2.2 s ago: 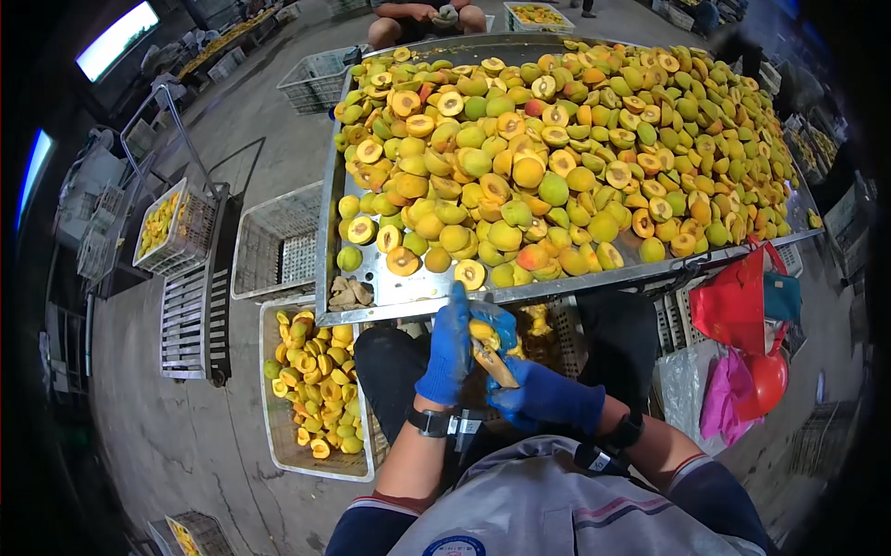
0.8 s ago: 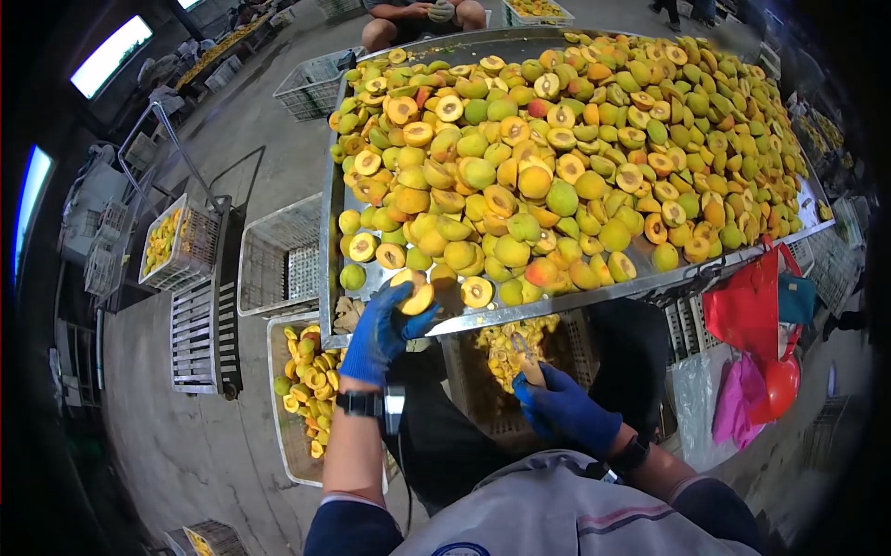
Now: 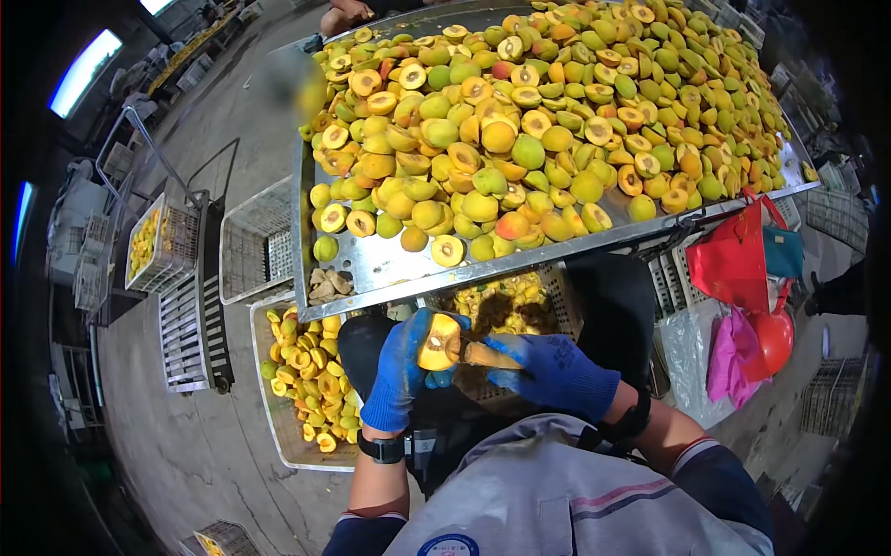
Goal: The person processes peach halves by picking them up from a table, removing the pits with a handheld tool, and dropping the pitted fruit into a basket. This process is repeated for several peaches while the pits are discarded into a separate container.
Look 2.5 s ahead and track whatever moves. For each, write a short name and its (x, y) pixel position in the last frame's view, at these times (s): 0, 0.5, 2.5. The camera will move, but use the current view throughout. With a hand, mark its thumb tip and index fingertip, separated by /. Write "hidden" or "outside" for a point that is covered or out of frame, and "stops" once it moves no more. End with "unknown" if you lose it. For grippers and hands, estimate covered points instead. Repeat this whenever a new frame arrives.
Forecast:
wooden-handled pitting tool: (483, 356) (491, 337) (485, 363)
orange-yellow peach half: (440, 343) (450, 330) (479, 341)
left hand: (420, 309)/(458, 325) (419, 305)/(452, 311) (453, 308)/(462, 315)
right hand: (499, 379)/(491, 343) (509, 358)/(504, 332) (489, 386)/(484, 393)

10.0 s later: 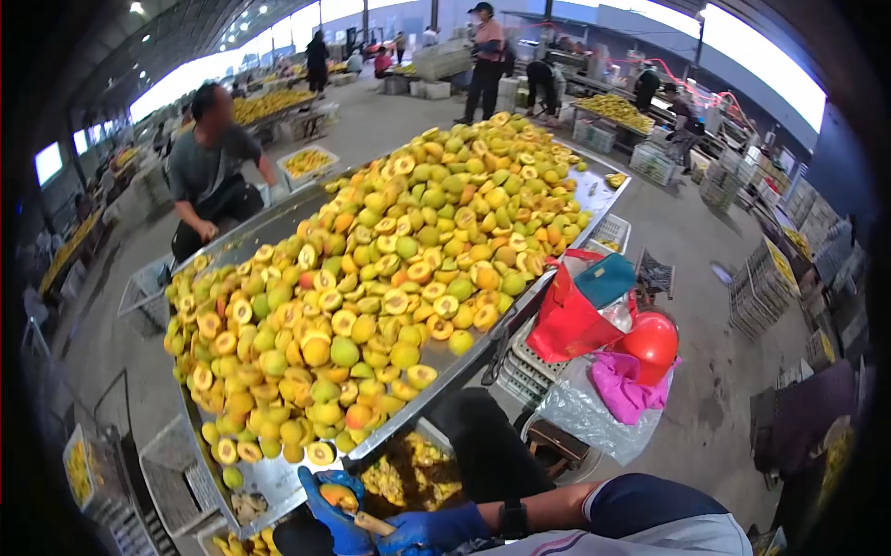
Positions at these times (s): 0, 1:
wooden-handled pitting tool: (370, 523) (395, 469)
orange-yellow peach half: (338, 496) (382, 491)
left hand: (296, 474)/(322, 489) (359, 487)/(358, 468)
right hand: (396, 553)/(395, 553) (392, 494)/(390, 493)

